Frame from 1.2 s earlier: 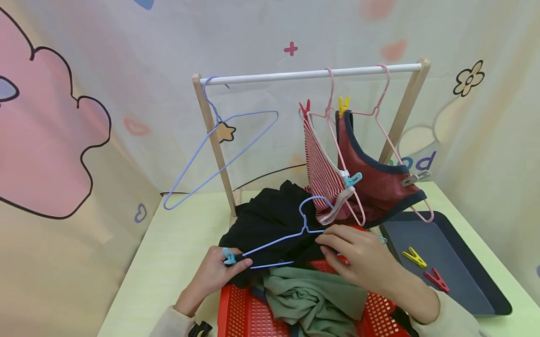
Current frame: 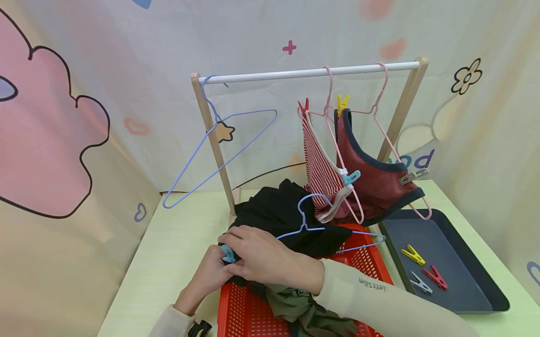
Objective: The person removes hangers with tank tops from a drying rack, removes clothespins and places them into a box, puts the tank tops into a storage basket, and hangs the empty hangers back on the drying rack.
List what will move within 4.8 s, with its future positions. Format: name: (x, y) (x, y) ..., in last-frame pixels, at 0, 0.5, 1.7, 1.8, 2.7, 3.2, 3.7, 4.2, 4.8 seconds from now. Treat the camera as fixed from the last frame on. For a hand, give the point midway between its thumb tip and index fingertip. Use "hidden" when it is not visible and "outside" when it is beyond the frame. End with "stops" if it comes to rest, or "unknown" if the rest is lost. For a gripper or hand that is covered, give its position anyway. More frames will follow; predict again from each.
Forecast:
light blue clothespin: (228, 254) (227, 254) (224, 246) (226, 242) (319, 212) (400, 208) (462, 210) (433, 229) (429, 246)
right hand: (230, 250) (227, 250) (228, 243) (230, 239) (310, 209) (391, 204) (449, 202) (418, 226) (419, 242)

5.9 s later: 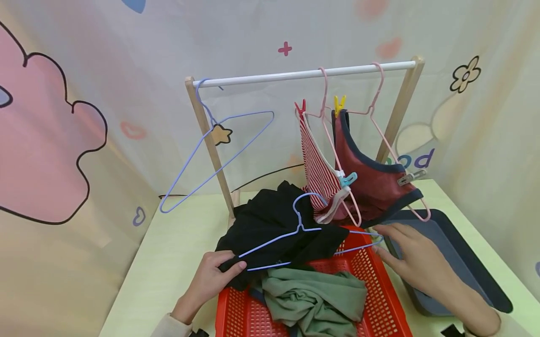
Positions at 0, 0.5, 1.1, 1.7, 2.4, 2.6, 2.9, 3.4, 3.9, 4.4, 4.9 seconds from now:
blue wire hanger: (300, 242) (300, 241) (297, 243) (293, 243) (280, 240) (279, 240) (278, 241) (274, 241) (278, 244) (288, 250) (296, 253)
left hand: (245, 261) (247, 255) (249, 250) (243, 251) (233, 254) (232, 254) (232, 257) (229, 259) (231, 258) (237, 257) (242, 257)
right hand: (368, 235) (339, 226) (335, 231) (350, 233) (369, 225) (368, 224) (371, 221) (370, 221) (365, 245) (373, 237) (368, 244)

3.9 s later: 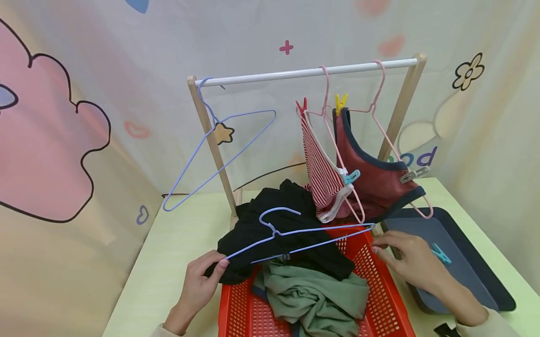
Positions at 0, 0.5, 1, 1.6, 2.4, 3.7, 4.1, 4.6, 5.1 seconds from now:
blue wire hanger: (280, 242) (290, 248) (298, 251) (298, 250) (299, 247) (303, 250) (301, 250) (302, 252) (289, 248)
left hand: (233, 256) (240, 255) (244, 255) (238, 255) (220, 249) (235, 257) (240, 264) (240, 267) (229, 266)
right hand: (367, 243) (375, 235) (370, 242) (371, 247) (373, 248) (378, 248) (378, 248) (375, 249) (373, 255)

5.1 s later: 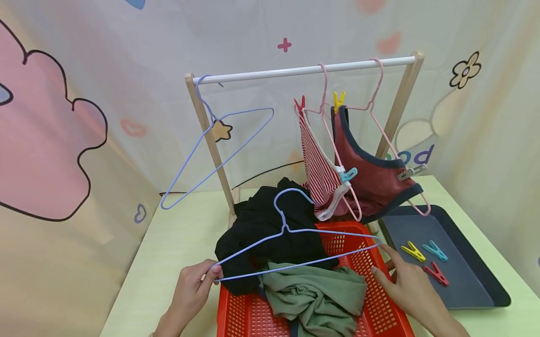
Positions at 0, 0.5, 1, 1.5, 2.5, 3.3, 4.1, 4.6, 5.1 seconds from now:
blue wire hanger: (288, 245) (260, 231) (224, 208) (230, 174) (243, 133) (249, 139) stops
left hand: (227, 264) (202, 260) (174, 256) (186, 233) (209, 182) (222, 181) (227, 210) (227, 246) (230, 264)

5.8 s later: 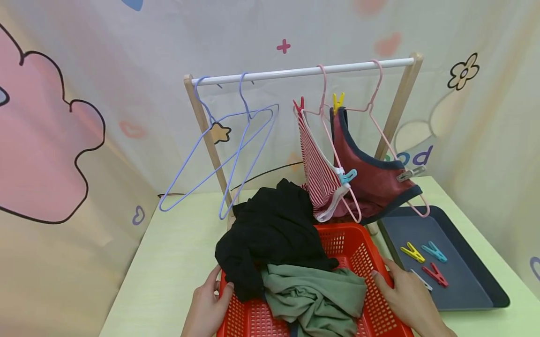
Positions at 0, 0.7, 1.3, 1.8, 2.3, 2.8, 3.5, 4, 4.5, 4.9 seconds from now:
black tank top: (272, 232) (272, 232) (272, 232) (272, 232) (265, 239) (266, 239) (263, 241) (262, 239) (276, 239) (282, 270)
right hand: (371, 261) (363, 251) (303, 232) (265, 216) (251, 208) (255, 206) (262, 203) (268, 191) (302, 202) (305, 247)

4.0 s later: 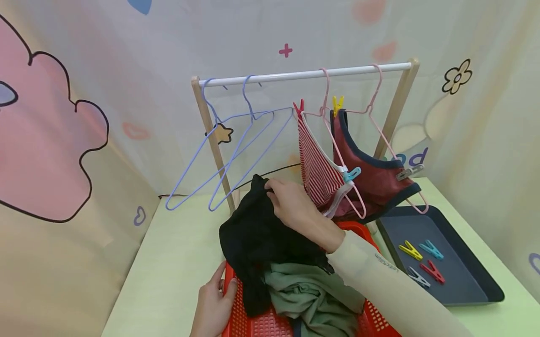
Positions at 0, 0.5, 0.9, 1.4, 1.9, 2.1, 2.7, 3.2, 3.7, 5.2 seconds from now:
black tank top: (266, 237) (282, 234) (288, 265) (288, 272) (295, 281) (295, 281) (296, 279) (298, 286) (294, 281) (285, 274)
red plastic basket: (315, 290) (315, 290) (315, 290) (315, 290) (315, 290) (315, 290) (315, 290) (315, 290) (314, 290) (312, 279)
right hand: (271, 190) (307, 199) (310, 243) (308, 288) (277, 233) (269, 235) (271, 226) (294, 250) (306, 303) (306, 263)

